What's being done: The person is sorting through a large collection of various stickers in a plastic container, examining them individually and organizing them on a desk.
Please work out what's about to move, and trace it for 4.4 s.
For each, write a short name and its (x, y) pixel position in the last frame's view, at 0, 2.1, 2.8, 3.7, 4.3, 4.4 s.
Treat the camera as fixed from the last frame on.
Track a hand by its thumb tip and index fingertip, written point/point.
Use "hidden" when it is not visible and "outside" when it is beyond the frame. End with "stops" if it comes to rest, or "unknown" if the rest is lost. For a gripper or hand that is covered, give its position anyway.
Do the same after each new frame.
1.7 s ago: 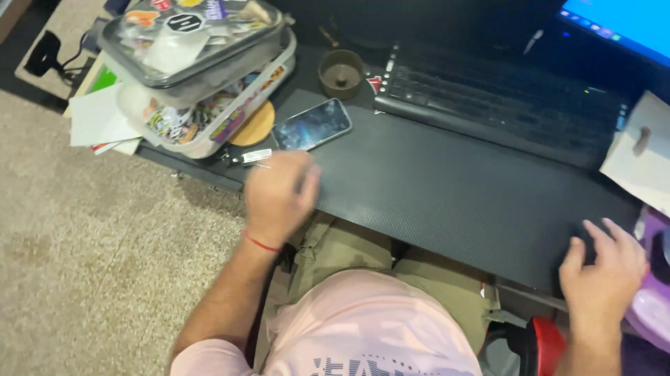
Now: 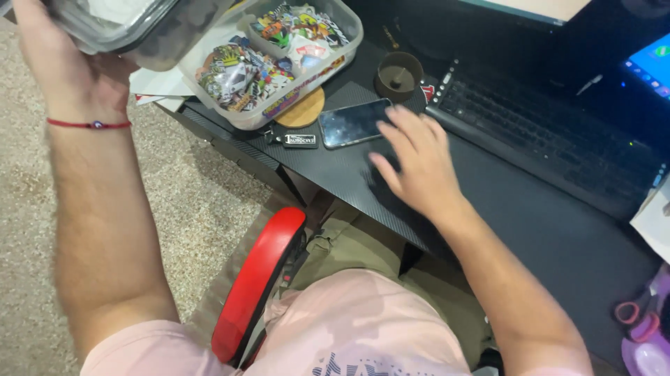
clear divided sticker container: (272, 57) (439, 212) (438, 200) (433, 206) stops
dark lidded container covered in stickers: (141, 21) (298, 68) stops
green alien sticker with orange cap: hidden (456, 194) (456, 194) (456, 194) (508, 212) (522, 217)
left hand: outside (238, 26)/(233, 17) (411, 159)/(424, 147) (420, 266)/(422, 267) (424, 270)/(407, 277) (423, 270)/(410, 276)
right hand: (376, 156)/(382, 127) (459, 274)/(443, 275) (431, 282)/(458, 267) (466, 207)/(486, 201) (517, 220)/(527, 215) (534, 225)/(545, 220)

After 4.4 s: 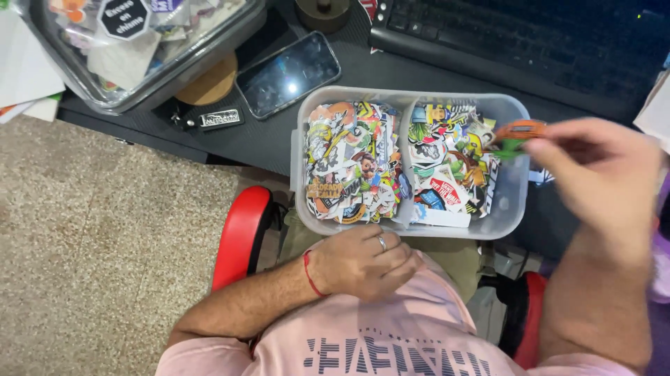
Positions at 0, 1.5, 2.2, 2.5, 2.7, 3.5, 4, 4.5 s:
green alien sticker with orange cap: (515, 139) (601, 156) stops
yellow, white and black cartoon sticker: (327, 144) (327, 144) (327, 144) (327, 144) (335, 155) (381, 219) (338, 174) (356, 146)
left hand: (421, 252)/(409, 261) (426, 232)/(403, 228) (345, 177)/(345, 176) (340, 169)/(345, 152) (348, 179)/(343, 130) (410, 259)/(410, 247) (331, 191)/(328, 187) (339, 159)/(345, 152)
right hand: (530, 142)/(542, 132) (610, 158)/(624, 154) (517, 204)/(526, 195) (501, 207)/(510, 194) (490, 211)/(498, 197) (440, 206)/(438, 187) (376, 195)/(365, 182) (376, 191)/(372, 176)

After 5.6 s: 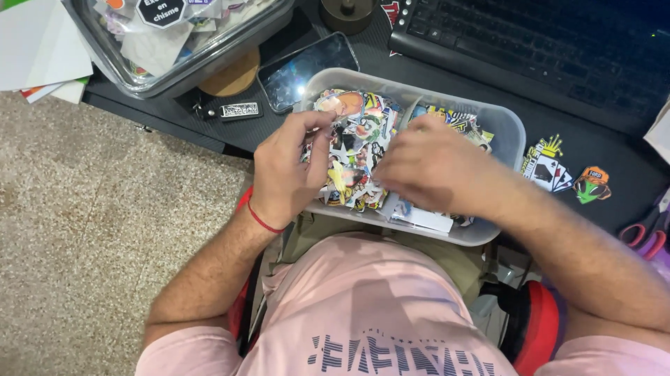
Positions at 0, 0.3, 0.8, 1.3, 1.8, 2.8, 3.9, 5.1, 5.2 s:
yellow, white and black cartoon sticker: (375, 158) (384, 168) (467, 168) (473, 166) (462, 167) (461, 167) (461, 180) hidden hidden
left hand: (322, 129)/(329, 122) (393, 222)/(401, 213) (337, 164)/(363, 152) (363, 188)/(366, 158) (349, 165)/(345, 151) (363, 207)/(369, 184) (410, 196)/(403, 140) (436, 164)/(429, 142) (421, 140)/(429, 138)
right hand: (378, 186)/(378, 183) (410, 188)/(390, 154) (484, 181)/(479, 162) (489, 181)/(486, 162) (481, 174)/(476, 156) (479, 175)/(475, 158) (467, 188)/(464, 166) (449, 279)/(445, 274) (448, 278)/(446, 272)

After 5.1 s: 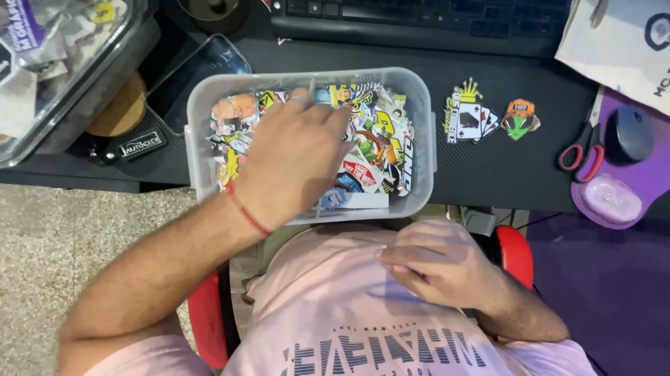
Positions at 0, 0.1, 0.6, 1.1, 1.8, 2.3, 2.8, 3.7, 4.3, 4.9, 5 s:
small bunch of stickers with orange Kenny sticker: hidden hidden hidden hidden (349, 137) (321, 135) (244, 115) stops
left hand: (354, 146)/(339, 126) (333, 126)/(341, 120) (353, 179)/(362, 156) (336, 187)/(325, 193) (322, 145)/(336, 128) (293, 146)/(299, 116) (276, 145)/(266, 109) (314, 198)/(316, 181) (317, 198)/(318, 184) (326, 196)/(325, 178) (326, 188)/(324, 181)
right hand: (387, 261)/(382, 256) (386, 259)/(382, 254) (394, 256)/(388, 247) (404, 255)/(398, 249) (402, 247)/(403, 237) (398, 230)/(401, 217) (358, 146)/(331, 119) (376, 165)/(370, 113) (366, 192)/(361, 138) (384, 203)/(380, 152) (389, 204)/(384, 157)

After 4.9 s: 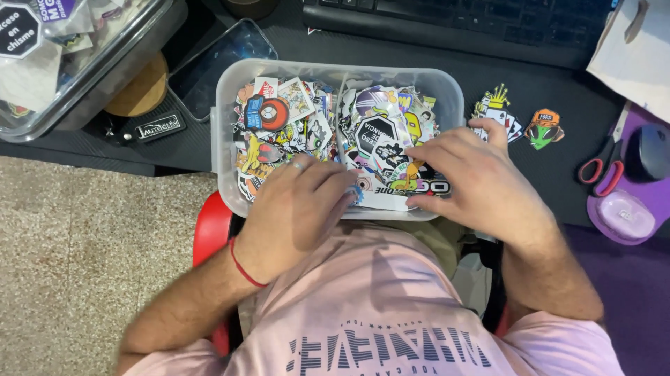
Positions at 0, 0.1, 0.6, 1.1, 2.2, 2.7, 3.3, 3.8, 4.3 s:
clear divided sticker container: (339, 140) (339, 140) (339, 140) (339, 140) (339, 140) (339, 140) (339, 140) (347, 141) (327, 174)
pink cartoon and white strip sticker bunch: hidden hidden hidden hidden hidden hidden (385, 114) (378, 133) (378, 133)
left hand: (354, 195)/(354, 177) (356, 187)/(353, 180) (384, 184)/(380, 167) (355, 123)/(392, 106) (383, 182)/(385, 127) (343, 133)/(398, 100) (358, 171)/(389, 133) (352, 232)/(347, 215) (218, 317)/(167, 227)
right hand: (408, 206)/(409, 154) (411, 207)/(411, 160) (427, 120)/(423, 101) (428, 150)/(432, 147) (432, 135)/(437, 136) (428, 141)/(431, 140) (424, 203)/(434, 194) (430, 210)/(429, 209) (461, 226)/(466, 226)

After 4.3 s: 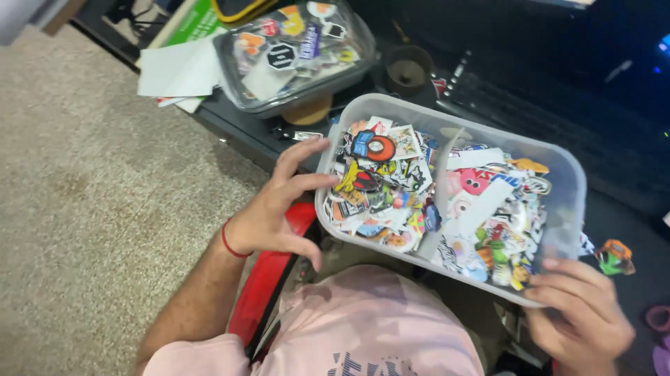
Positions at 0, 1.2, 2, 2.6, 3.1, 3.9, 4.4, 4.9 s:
dark lidded container covered in stickers: (295, 52) (295, 52) (317, 58) (382, 57) (452, 182) (440, 169) (435, 158) (418, 211)
clear open tub of large stickers: hidden hidden hidden hidden (302, 61) (279, 52) (301, 76) (348, 127)
left hand: (324, 264)/(337, 184) (72, 34)/outside (321, 106)/(334, 5) (358, 125)/(398, 5) (426, 245)/(489, 179) (209, 69)/(205, 62) (206, 89)/(206, 77) (233, 121)/(232, 102)
right hand: (527, 290)/(532, 290) (456, 263)/(462, 227) (442, 287)/(448, 253) (465, 266)/(468, 238) (514, 259)/(524, 234) (471, 233)/(504, 200) (496, 197)/(491, 186) (427, 193)/(452, 156)

